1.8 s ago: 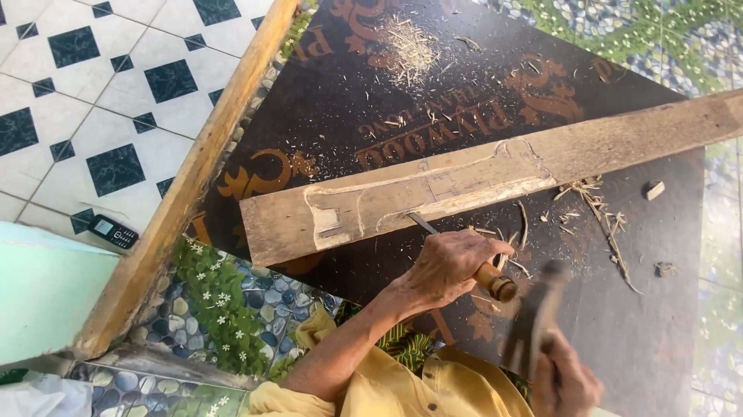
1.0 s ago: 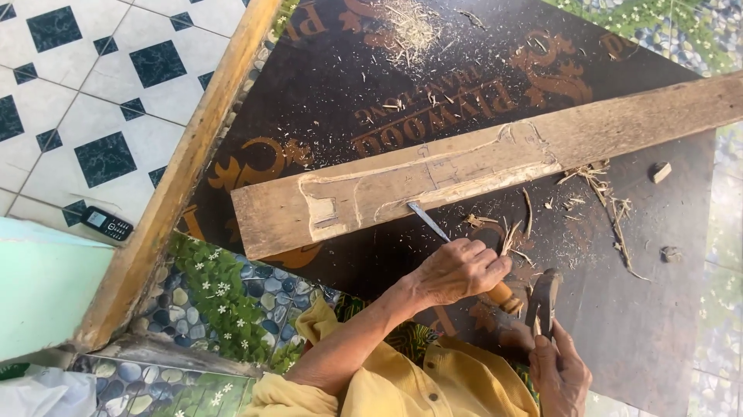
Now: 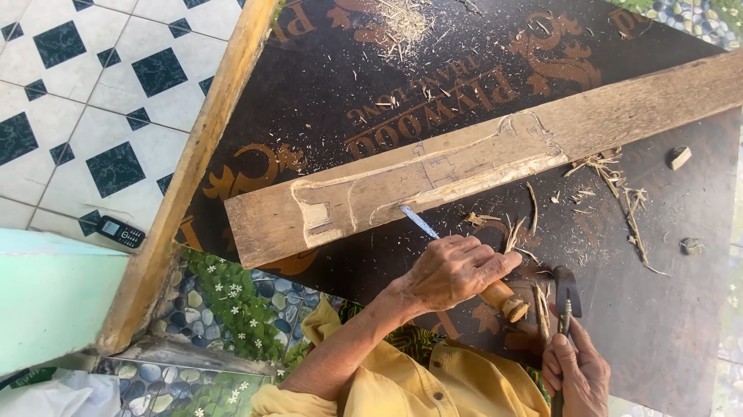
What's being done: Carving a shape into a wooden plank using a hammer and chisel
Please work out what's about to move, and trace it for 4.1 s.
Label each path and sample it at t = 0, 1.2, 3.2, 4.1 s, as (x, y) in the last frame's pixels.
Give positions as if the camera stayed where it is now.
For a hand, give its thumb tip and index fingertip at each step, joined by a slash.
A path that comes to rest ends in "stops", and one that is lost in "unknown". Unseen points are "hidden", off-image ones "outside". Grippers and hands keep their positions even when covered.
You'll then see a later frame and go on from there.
wooden-handled chisel: (467, 264) (459, 260) (449, 241) (315, 201)
claw hammer: (563, 338) (563, 333) (537, 326) (542, 304)
left hand: (509, 268)/(516, 252) (494, 253)/(507, 249) (489, 240)/(489, 231) (344, 169)/(337, 165)
right hand: (558, 333)/(553, 305) (560, 330)/(553, 304) (554, 333)/(562, 328) (541, 320)/(550, 296)

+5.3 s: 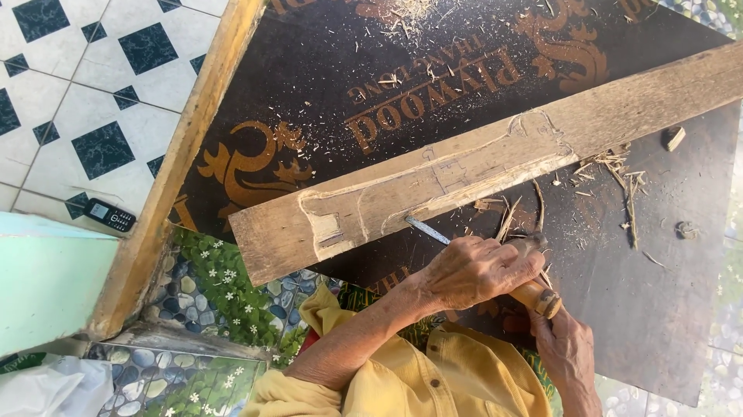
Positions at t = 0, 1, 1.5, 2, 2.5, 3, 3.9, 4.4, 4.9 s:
wooden-handled chisel: (485, 268) (481, 244) (477, 243) (476, 238) (475, 252) (474, 251) (460, 234) (454, 232) (455, 230)
claw hammer: (542, 290) outside (546, 305) (571, 318) (559, 328) (559, 328) (675, 366) (543, 285) (557, 288)
left hand: (532, 267)/(536, 253) (521, 244)/(529, 235) (515, 233)/(522, 229) (507, 231)/(522, 225) (512, 246)/(514, 241) (510, 246)/(522, 231) (499, 224)/(507, 217) (493, 217)/(501, 213) (497, 222)/(498, 218)
right hand: (533, 307)/(536, 318) (676, 400)/(689, 365) (593, 337)/(608, 319) (562, 335)/(554, 312) (554, 337)/(559, 311) (557, 330)/(555, 306) (641, 343)/(681, 331) (562, 316)/(558, 286) (553, 311)/(556, 285)

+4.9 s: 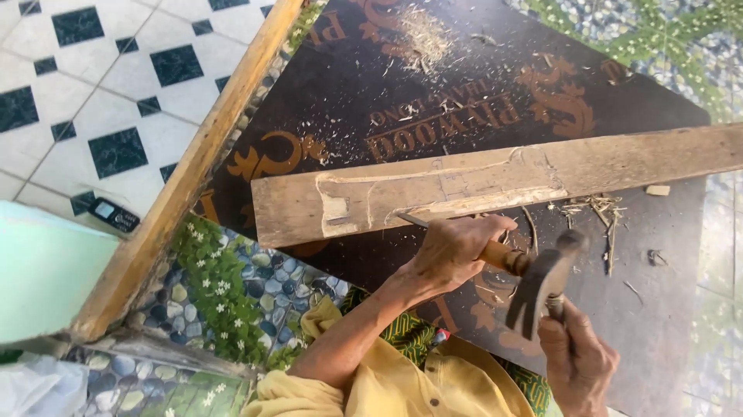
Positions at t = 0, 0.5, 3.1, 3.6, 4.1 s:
wooden-handled chisel: (464, 241) (466, 253) (486, 245) (486, 245) (479, 248)
claw hammer: (553, 303) (558, 324) (631, 353) (632, 368) (545, 330)
left hand: (502, 236)/(504, 232) (505, 257)/(501, 250) (516, 246)/(526, 243) (513, 244)/(527, 241) (517, 254)/(521, 240)
right hand: (549, 324)/(552, 302) (555, 333)/(554, 312) (621, 351)/(605, 329) (585, 363)/(591, 337) (546, 342)/(541, 323)

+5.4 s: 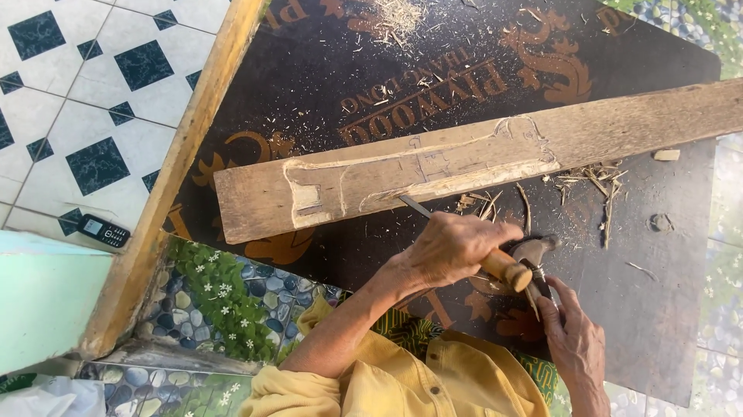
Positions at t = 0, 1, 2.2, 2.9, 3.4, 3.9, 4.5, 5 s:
wooden-handled chisel: (467, 241) (453, 226) (474, 245) (468, 230) (467, 229) (463, 225) (468, 232) (466, 244)
claw hammer: (546, 292) (526, 300) (549, 292) (546, 291) (623, 337) (544, 297) (569, 307) (558, 300)
left hand: (507, 241)/(512, 238) (491, 228)/(497, 219) (509, 247)/(520, 244) (495, 233)/(511, 234) (501, 236)/(510, 228) (496, 229)/(506, 226) (507, 236)/(508, 231) (504, 243)/(505, 239)
right hand: (543, 299)/(547, 280) (562, 303)/(577, 305) (546, 300)/(550, 279) (544, 300)/(550, 281) (623, 342)/(653, 340) (542, 318)/(546, 296) (562, 325)/(574, 301) (557, 307)/(562, 288)

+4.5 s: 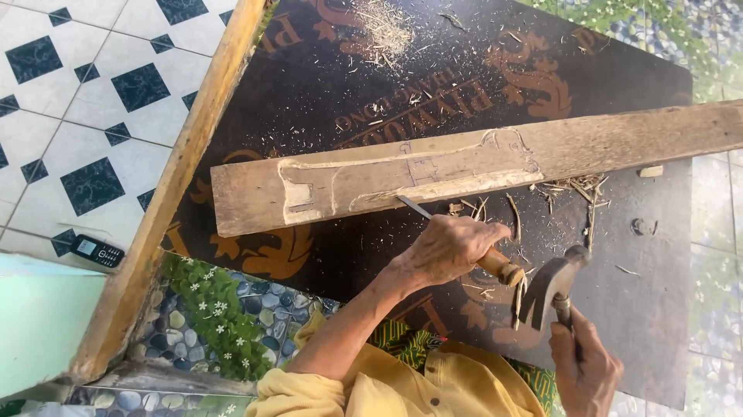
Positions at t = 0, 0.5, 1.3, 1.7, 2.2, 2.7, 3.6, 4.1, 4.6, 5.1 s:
wooden-handled chisel: (462, 240) (460, 252) (357, 191) (355, 195) (359, 209) (373, 187) (442, 236) (360, 197) (313, 187) (316, 190)
left hand: (499, 242)/(500, 238) (497, 250)/(497, 246) (388, 189)/(384, 179) (386, 200)/(380, 184) (395, 216)/(388, 201) (412, 189)/(399, 182) (470, 246)/(457, 250) (387, 175)/(390, 182) (341, 184)/(340, 164) (346, 181)/(345, 162)
right hand: (556, 328)/(567, 305) (551, 311)/(555, 292) (547, 310)/(555, 290) (546, 309)/(553, 290) (547, 311)/(552, 293) (546, 311)/(553, 291) (545, 311)/(553, 290) (543, 308)/(552, 291) (406, 231)/(405, 214) (391, 203)/(393, 203)

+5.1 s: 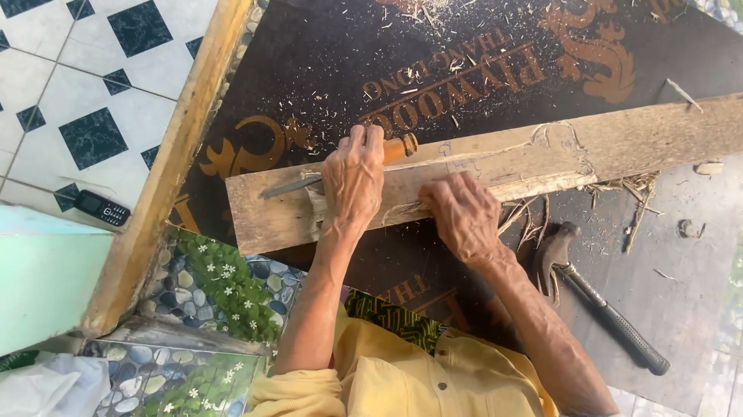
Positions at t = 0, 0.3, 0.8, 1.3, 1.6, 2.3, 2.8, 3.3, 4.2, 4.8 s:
wooden-handled chisel: (341, 169) (343, 167) (343, 170) (344, 169) (343, 170) (340, 169) (338, 167) (336, 167) (415, 199) (479, 248)
left hand: (375, 160)/(376, 139) (373, 157)/(375, 137) (373, 156)/(375, 136) (373, 163)/(375, 136) (373, 166)/(374, 136) (372, 165)/(372, 137) (372, 163)/(372, 139) (374, 157)/(373, 143) (443, 191)/(446, 183) (526, 254)/(508, 255)
right hand: (427, 192)/(428, 191) (469, 193)/(464, 196) (431, 202)/(437, 199) (421, 219)/(423, 206) (411, 209)/(419, 202) (485, 221)/(472, 207) (475, 219)/(464, 214) (579, 271)/(580, 254) (462, 209)/(463, 206) (591, 288)/(593, 273)

